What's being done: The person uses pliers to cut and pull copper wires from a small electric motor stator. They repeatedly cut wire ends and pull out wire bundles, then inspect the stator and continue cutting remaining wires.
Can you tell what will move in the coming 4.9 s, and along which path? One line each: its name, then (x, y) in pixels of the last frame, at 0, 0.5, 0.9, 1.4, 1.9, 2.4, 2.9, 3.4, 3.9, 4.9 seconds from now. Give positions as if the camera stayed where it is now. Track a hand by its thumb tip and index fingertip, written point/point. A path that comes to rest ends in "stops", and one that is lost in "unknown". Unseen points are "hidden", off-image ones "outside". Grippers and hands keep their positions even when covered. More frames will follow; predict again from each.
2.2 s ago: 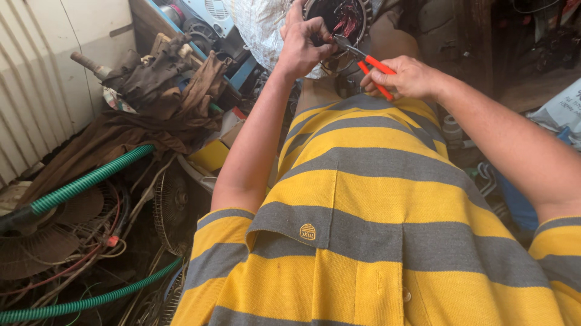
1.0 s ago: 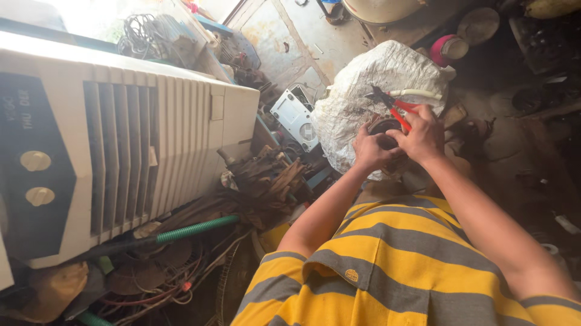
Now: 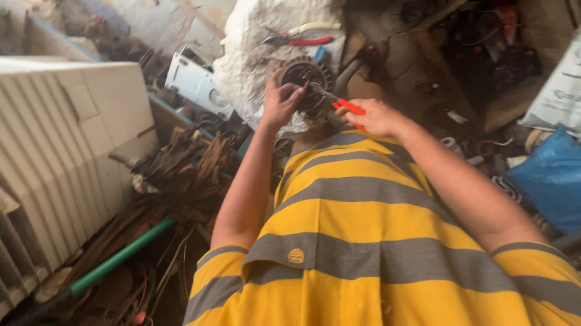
round finned motor stator: (304, 84) (313, 85) (317, 85) (306, 86) (304, 85) (302, 86) (303, 84) (303, 88) (304, 88) (308, 86)
left hand: (305, 89)/(298, 75) (314, 92)/(314, 92) (314, 91)/(310, 84) (312, 90)/(310, 87) (309, 90)/(307, 85) (308, 91)/(305, 88) (308, 98)/(303, 92) (306, 110)/(301, 100) (307, 112)/(301, 103) (312, 108)/(305, 104)
right hand: (347, 118)/(340, 112) (350, 120)/(345, 116) (345, 111)/(349, 118) (349, 106)/(348, 97) (338, 101)/(345, 112) (339, 101)/(342, 106) (335, 104)/(339, 117) (344, 115)/(341, 126) (340, 116)/(341, 126) (350, 110)/(353, 122)

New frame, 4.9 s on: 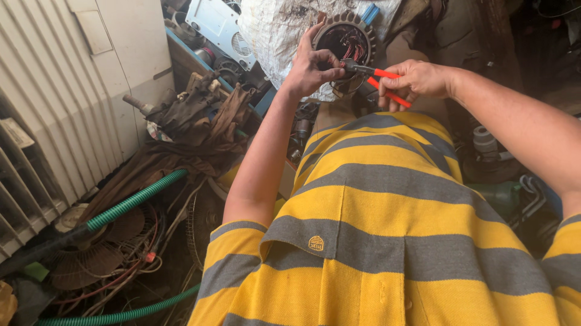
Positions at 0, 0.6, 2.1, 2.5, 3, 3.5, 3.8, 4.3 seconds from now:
orange-handled cutting pliers: (374, 76) (381, 73) (371, 74) (371, 80) (389, 74) (391, 74) (393, 65) (392, 71)
round finned motor stator: (343, 48) (346, 46) (336, 48) (340, 46) (355, 44) (361, 53) (358, 58) (361, 63)
left hand: (343, 74)/(337, 68) (352, 71)/(337, 66) (340, 50)/(337, 51) (344, 55)/(341, 54) (356, 61)/(348, 57) (360, 66)/(353, 64) (358, 79)/(353, 65) (362, 77)/(350, 60)
right hand: (385, 82)/(384, 96) (386, 89)/(392, 89) (376, 96)/(373, 93) (378, 103)/(369, 89) (394, 86)/(396, 94) (402, 80)/(412, 94) (403, 93)/(411, 82) (402, 77)/(405, 92)

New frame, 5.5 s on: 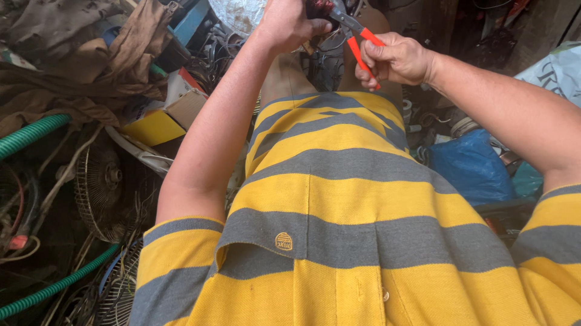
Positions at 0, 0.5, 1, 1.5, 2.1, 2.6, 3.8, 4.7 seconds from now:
orange-handled cutting pliers: (358, 34) (366, 35) (362, 37) (362, 36) (369, 41) (354, 33) outside (347, 37)
round finned motor stator: (329, 11) (329, 11) (328, 13) (331, 14) (333, 2) outside outside outside
left hand: (329, 30)/(324, 10) (329, 30)/(322, 8) (329, 31)/(324, 10) (328, 33)/(324, 13) (331, 26)/(322, 10) outside (328, 16)/outside (319, 14)/outside
right hand: (368, 44)/(371, 65) (367, 50)/(369, 59) (370, 44)/(370, 64) (367, 43)/(372, 63) (368, 61)/(385, 60) (361, 57)/(356, 62) outside (347, 69)/(338, 55)

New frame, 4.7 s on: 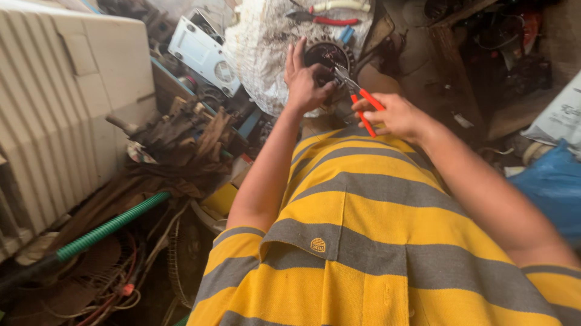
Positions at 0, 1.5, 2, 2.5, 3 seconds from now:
orange-handled cutting pliers: (358, 93) (369, 95) (368, 100) (372, 94) (374, 84)
round finned motor stator: (326, 65) (338, 71) (335, 73) (339, 74) (335, 69)
left hand: (334, 86)/(329, 75) (350, 106)/(339, 89) (348, 111)/(337, 92) (347, 107)/(338, 90) (350, 97)/(336, 87)
right hand: (365, 116)/(356, 109) (382, 97)/(386, 110) (377, 103)/(378, 113) (377, 97)/(385, 108) (384, 94)/(386, 101)

